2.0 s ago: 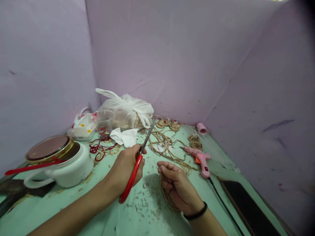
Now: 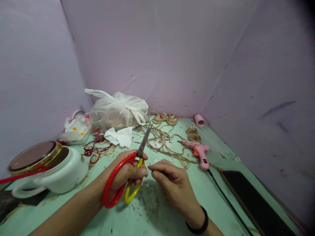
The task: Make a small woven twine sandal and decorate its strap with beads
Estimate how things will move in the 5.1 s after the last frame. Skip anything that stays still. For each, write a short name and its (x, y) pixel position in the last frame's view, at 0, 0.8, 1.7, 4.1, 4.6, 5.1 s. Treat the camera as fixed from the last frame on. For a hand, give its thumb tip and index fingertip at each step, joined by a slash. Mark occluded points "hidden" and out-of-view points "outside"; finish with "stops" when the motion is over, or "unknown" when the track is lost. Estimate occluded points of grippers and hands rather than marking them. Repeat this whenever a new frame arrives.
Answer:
scissors with red and yellow handles: (136, 161) (138, 163) (147, 173) hidden hidden (114, 147)
left hand: (150, 170)/(146, 159) (153, 169)/(147, 161) (141, 179)/(152, 169) unknown
right hand: (153, 171)/(148, 170) (149, 174)/(149, 179) (164, 167)/(164, 163) unknown

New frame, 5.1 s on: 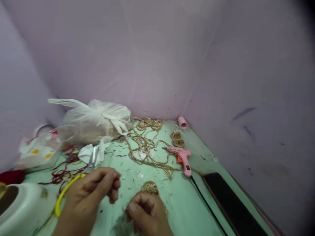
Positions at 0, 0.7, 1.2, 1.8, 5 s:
pink hot glue gun: (182, 154) (182, 154) (182, 154) (197, 145) hidden
right hand: (132, 201)/(129, 213) (193, 170)/(192, 171) (190, 152)/(193, 161) (189, 155)/(191, 154) unknown

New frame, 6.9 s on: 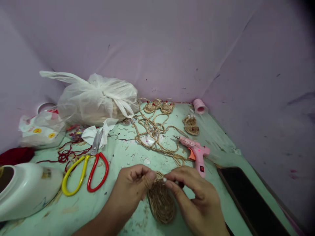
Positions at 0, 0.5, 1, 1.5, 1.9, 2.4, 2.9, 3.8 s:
left hand: (159, 176)/(153, 186) (152, 194)/(154, 184) (151, 193)/(152, 185) (152, 192)/(152, 184) (151, 193)/(152, 185) (142, 181)/(142, 174) (112, 185)/(113, 192) (123, 198)/(125, 205)
right hand: (169, 182)/(165, 183) (162, 184)/(159, 184) (164, 185)/(157, 179) (168, 177)/(167, 180) (164, 181)/(159, 181) (182, 169)/(178, 164) (180, 177)/(177, 173) (192, 154)/(201, 157)

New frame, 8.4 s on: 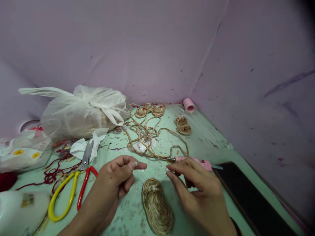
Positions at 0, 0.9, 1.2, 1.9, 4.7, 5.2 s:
small white bead: (166, 170) (156, 188) (155, 188) (155, 189) hidden hidden
small white bead: (135, 164) hidden hidden hidden (129, 193) (131, 193)
left hand: (141, 163)/(138, 167) (147, 168)/(143, 174) (146, 169)/(143, 173) (146, 169)/(144, 174) (132, 179)/(134, 184) (133, 180)/(135, 185)
right hand: (172, 175)/(166, 172) (165, 182)/(159, 185) (165, 183)/(158, 186) (167, 184)/(158, 188) unknown

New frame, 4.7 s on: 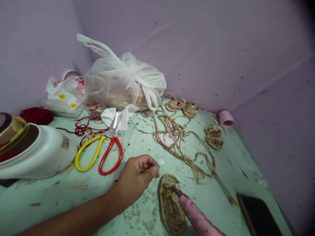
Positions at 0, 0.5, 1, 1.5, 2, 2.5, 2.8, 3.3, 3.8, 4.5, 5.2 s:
pink hot glue gun: hidden hidden hidden (249, 193) (247, 193) (247, 194) (247, 192) (223, 182) (223, 190) (233, 196) (274, 196)
small white bead: (155, 178) (155, 179) (172, 181) (166, 174) (174, 176) (172, 175) (172, 173) (182, 191) (182, 200) (184, 210) (219, 190)
left hand: (161, 167)/(159, 172) (161, 169)/(159, 173) (174, 180)/(171, 183) (170, 172)/(164, 175) (181, 179)/(171, 174) (179, 176)/(172, 172) (177, 175)/(171, 171) (191, 192)/(181, 189) (194, 198)/(179, 192) (191, 210)/(182, 209) (179, 183)/(174, 181)

